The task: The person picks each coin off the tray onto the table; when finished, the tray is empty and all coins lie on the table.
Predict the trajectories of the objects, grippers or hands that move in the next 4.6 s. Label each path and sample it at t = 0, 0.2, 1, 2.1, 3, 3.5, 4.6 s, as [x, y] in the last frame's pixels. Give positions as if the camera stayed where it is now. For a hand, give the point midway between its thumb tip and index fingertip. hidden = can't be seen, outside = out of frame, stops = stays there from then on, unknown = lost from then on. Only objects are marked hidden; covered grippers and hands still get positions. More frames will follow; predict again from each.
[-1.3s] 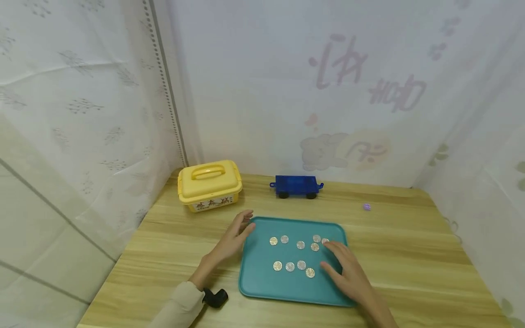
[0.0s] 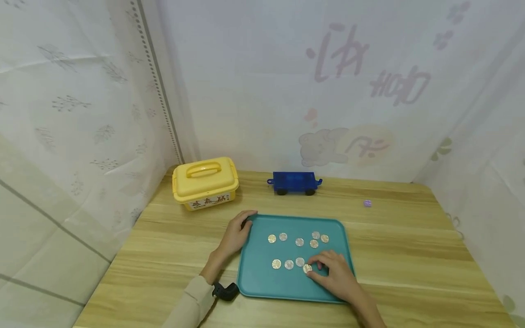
gold coin: [308, 269] [307, 268] [305, 269] [346, 234] [358, 228] hidden [357, 229]
right hand: [302, 273] [303, 273] [298, 274] [341, 238] [353, 229] [354, 227] [319, 241]

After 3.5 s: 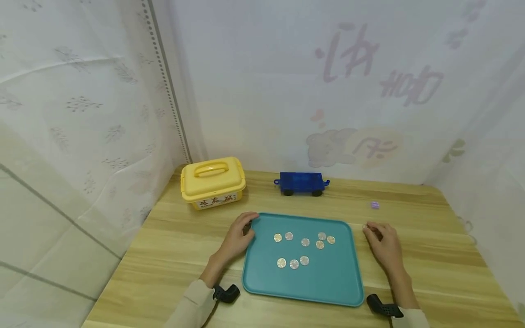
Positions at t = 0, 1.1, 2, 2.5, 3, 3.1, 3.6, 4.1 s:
gold coin: [331, 240] [331, 240] [334, 238] [336, 235] [337, 235] [339, 233] [363, 228] [380, 229]
right hand: [362, 228] [327, 241] [329, 240] [329, 237] [330, 237] [333, 234] [357, 228] [376, 229]

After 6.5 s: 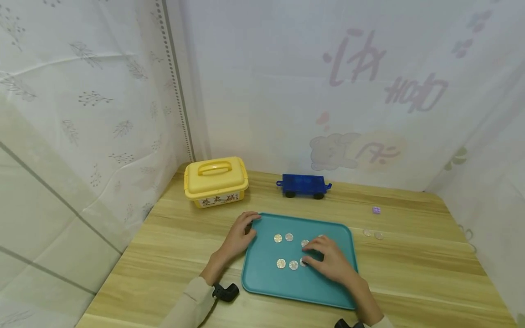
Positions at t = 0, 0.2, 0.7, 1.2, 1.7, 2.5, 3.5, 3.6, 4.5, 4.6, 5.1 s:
silver coin: [303, 262] [303, 262] [304, 261] [303, 261] [317, 247] [379, 235] [393, 239] stops
right hand: [298, 258] [297, 262] [297, 264] [295, 266] [309, 251] [372, 234] [389, 239] [389, 240] [340, 241] [331, 244] [292, 265]

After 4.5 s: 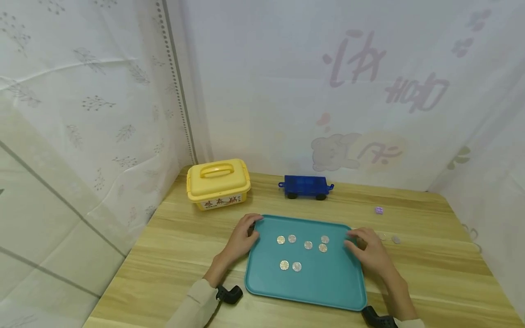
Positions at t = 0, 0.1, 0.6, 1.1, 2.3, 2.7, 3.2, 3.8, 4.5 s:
silver coin: [297, 267] [297, 267] [297, 267] [296, 266] [332, 244] [374, 234] [411, 241] [409, 243] hidden
right hand: [343, 241] [334, 244] [295, 266] [290, 270] [325, 247] [368, 234] [407, 242] [407, 243] [396, 236]

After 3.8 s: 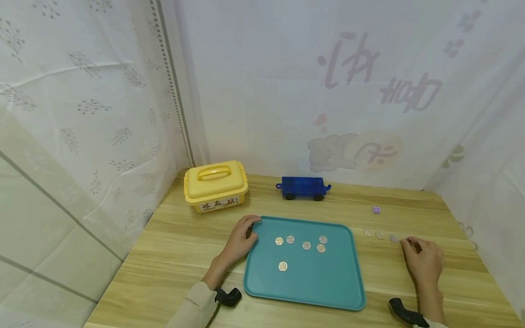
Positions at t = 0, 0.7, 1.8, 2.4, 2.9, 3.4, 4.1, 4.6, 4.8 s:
gold coin: [283, 266] [283, 266] [283, 266] [282, 268] [283, 266] [282, 267] [289, 264] [347, 231] [370, 229]
right hand: [405, 242] [394, 235] [294, 259] [273, 273] [275, 271] [273, 273] [282, 268] [342, 234] [365, 231]

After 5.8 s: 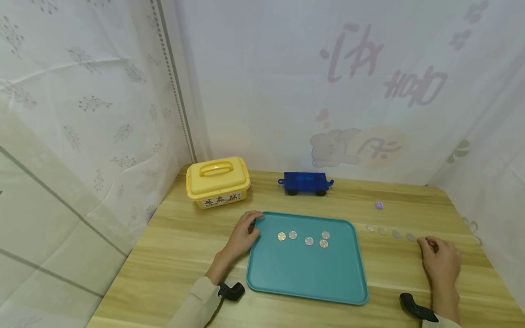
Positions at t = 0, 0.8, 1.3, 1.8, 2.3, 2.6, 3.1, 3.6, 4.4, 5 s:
silver coin: [326, 235] [326, 235] [326, 235] [326, 235] [325, 235] [327, 234] [330, 233] [331, 234] [368, 237] [370, 241]
right hand: [423, 242] [422, 236] [372, 224] [332, 232] [321, 235] [323, 235] [324, 235] [324, 236] [363, 238] [366, 244]

